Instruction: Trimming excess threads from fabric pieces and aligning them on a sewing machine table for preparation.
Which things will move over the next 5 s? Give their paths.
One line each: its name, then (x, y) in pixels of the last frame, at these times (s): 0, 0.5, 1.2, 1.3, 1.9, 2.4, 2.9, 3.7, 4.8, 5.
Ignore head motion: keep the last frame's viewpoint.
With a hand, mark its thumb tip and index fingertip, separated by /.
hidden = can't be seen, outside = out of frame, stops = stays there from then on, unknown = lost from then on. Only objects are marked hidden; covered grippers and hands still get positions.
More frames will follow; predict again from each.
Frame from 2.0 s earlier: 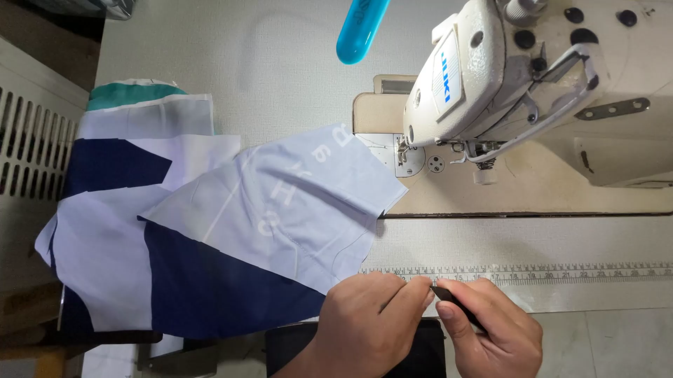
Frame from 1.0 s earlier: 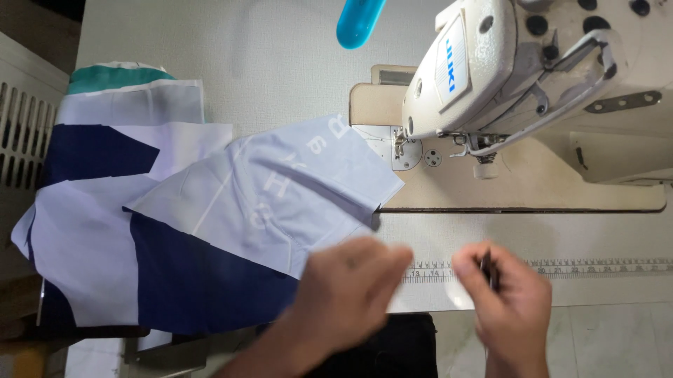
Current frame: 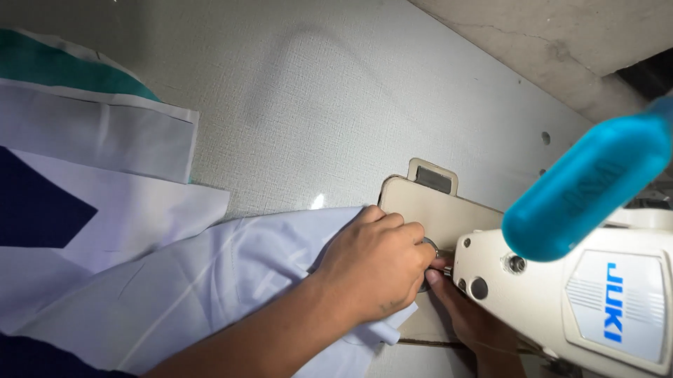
left hand: (424, 268)/(416, 265) (415, 267)/(418, 272) (413, 267)/(415, 273) (412, 268)/(414, 275) (415, 284)/(418, 280) (410, 270)/(414, 273) (408, 269)/(413, 274) (412, 265)/(414, 274) (427, 152)/(428, 138) (417, 300)/(419, 300)
right hand: (434, 276)/(433, 262) (441, 275)/(440, 262) (445, 277)/(445, 259) (448, 283)/(447, 265) (445, 285)/(449, 255) (446, 280)/(458, 250) (441, 276)/(447, 254) (442, 275)/(449, 254) outside outside

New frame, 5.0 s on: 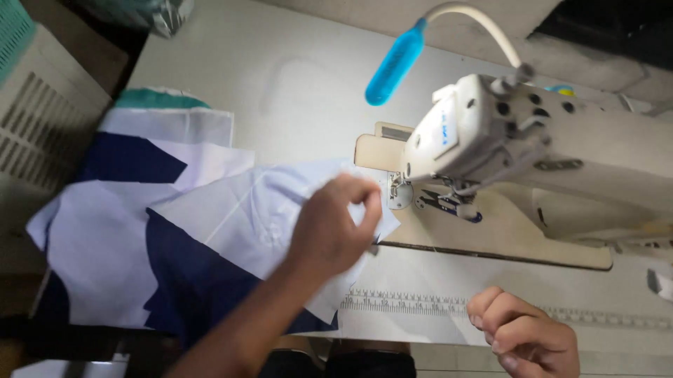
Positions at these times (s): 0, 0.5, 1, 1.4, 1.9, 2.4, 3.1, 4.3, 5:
light blue and navy fabric piece: (258, 247) (269, 254) (268, 248) (265, 249) (282, 259) (282, 260) (369, 294) (397, 286) (393, 277)
left hand: (373, 197)/(379, 204) (394, 241)/(395, 238) (380, 247)/(382, 248) (383, 241)/(378, 247) (378, 163)/(378, 165) (323, 168)/(338, 151) (412, 341)/(408, 280) (400, 290)/(395, 227) (395, 307)/(398, 247)
right hand: (504, 355)/(495, 353) (429, 271)/(421, 250) (408, 246)/(403, 230) (401, 247)/(398, 219) (402, 248)/(396, 218) (396, 249)/(398, 229) (480, 253)/(487, 227) (404, 249)/(412, 214) (407, 272)/(411, 231)

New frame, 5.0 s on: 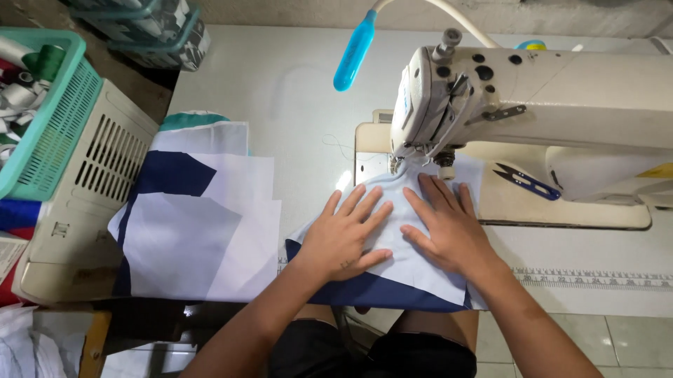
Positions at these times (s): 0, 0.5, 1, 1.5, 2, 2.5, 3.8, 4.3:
light blue and navy fabric piece: (397, 236) (406, 241) (373, 242) (347, 238) (348, 251) (350, 241) (372, 259) (373, 259)
left hand: (391, 256)/(389, 203) (394, 284)/(373, 235) (365, 303)/(332, 260) (344, 298)/(320, 254) (359, 353)/(344, 323) (308, 326)/(329, 308) (335, 251)/(332, 243) (316, 248)/(307, 234)
right hand: (404, 226)/(406, 190) (473, 259)/(474, 237) (422, 314)/(415, 310) (376, 321)/(371, 321) (396, 325)/(379, 330) (421, 299)/(405, 280) (388, 242)/(385, 236) (398, 205)/(392, 188)

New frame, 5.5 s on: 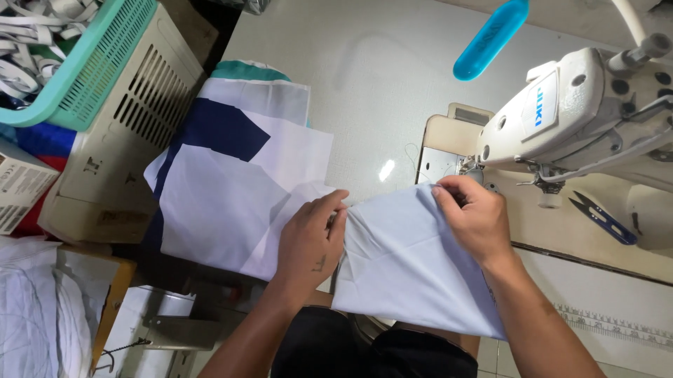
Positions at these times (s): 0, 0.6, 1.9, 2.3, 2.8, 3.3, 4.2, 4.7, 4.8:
light blue and navy fabric piece: (410, 262) (430, 253) (406, 265) (355, 262) (436, 231) (397, 108) (403, 251) (426, 258) (432, 254)
left hand: (345, 214)/(347, 194) (364, 274)/(350, 260) (332, 287)/(331, 281) (273, 239)/(280, 222) (300, 181)/(335, 121) (280, 127)/(294, 110) (390, 301)/(390, 257) (393, 283)/(378, 233) (404, 244)/(400, 215)
right hand: (441, 190)/(439, 186) (511, 201)/(508, 199) (376, 200)/(372, 201) (427, 197)/(427, 168) (587, 164)/(594, 150) (488, 129)/(479, 127) (484, 299)/(474, 289) (496, 291)/(489, 277) (495, 259)/(488, 246)

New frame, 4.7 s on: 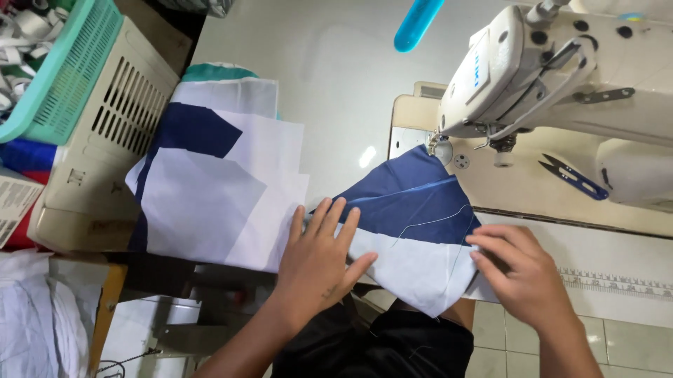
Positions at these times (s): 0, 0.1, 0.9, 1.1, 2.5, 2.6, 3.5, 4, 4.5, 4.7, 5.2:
light blue and navy fabric piece: (405, 229) (411, 225) (424, 248) (417, 248) (408, 249) (407, 248) (405, 246) (406, 251) stops
left hand: (374, 255)/(356, 210) (381, 217)/(374, 190) (418, 230)/(421, 231) (409, 270)/(411, 273) (413, 284)/(415, 291) (412, 285)/(415, 292) (412, 284)/(414, 290) (413, 285)/(415, 287) (398, 272)/(407, 262) (400, 277)/(408, 280) (425, 298)/(424, 262)
right hand: (475, 254)/(468, 241) (473, 224)/(465, 213) (453, 238)/(453, 231) (444, 274)/(438, 276) (496, 196)/(493, 188) (539, 198)/(532, 189) (446, 223)/(443, 227) (435, 322)/(431, 281) (450, 285)/(438, 277) (425, 298)/(427, 270) (432, 296)/(443, 292)

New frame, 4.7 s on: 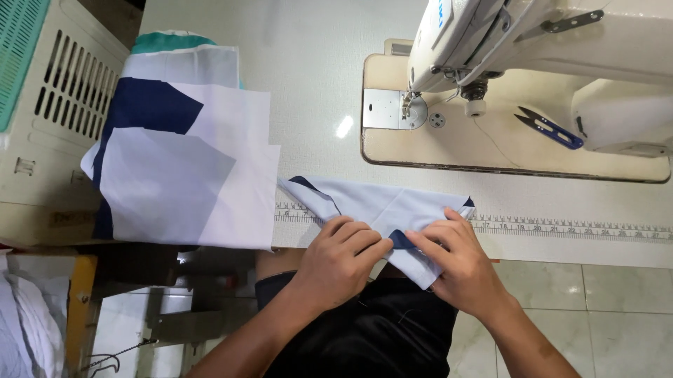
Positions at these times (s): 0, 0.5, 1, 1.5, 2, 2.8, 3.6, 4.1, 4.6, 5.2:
light blue and navy fabric piece: (391, 218) (389, 217) (394, 221) (399, 232) (422, 180) (420, 192) (416, 201) (407, 202) (406, 203) (401, 188)
left hand: (380, 242)/(388, 244) (406, 261)/(404, 225) (415, 263)/(416, 262) (349, 232)/(358, 220) (360, 175)/(358, 163) (378, 247)/(371, 194) (404, 271)/(394, 215) (400, 202)/(397, 152) (399, 202)/(409, 150) (409, 199)/(405, 145)
right hand: (408, 262)/(407, 234) (414, 259)/(425, 254) (421, 255)/(427, 236) (435, 256)/(435, 249) (446, 156)/(458, 131) (440, 151)/(441, 109) (416, 193)/(410, 160) (437, 180)/(441, 141) (408, 183)/(408, 145) (413, 170)/(419, 134)

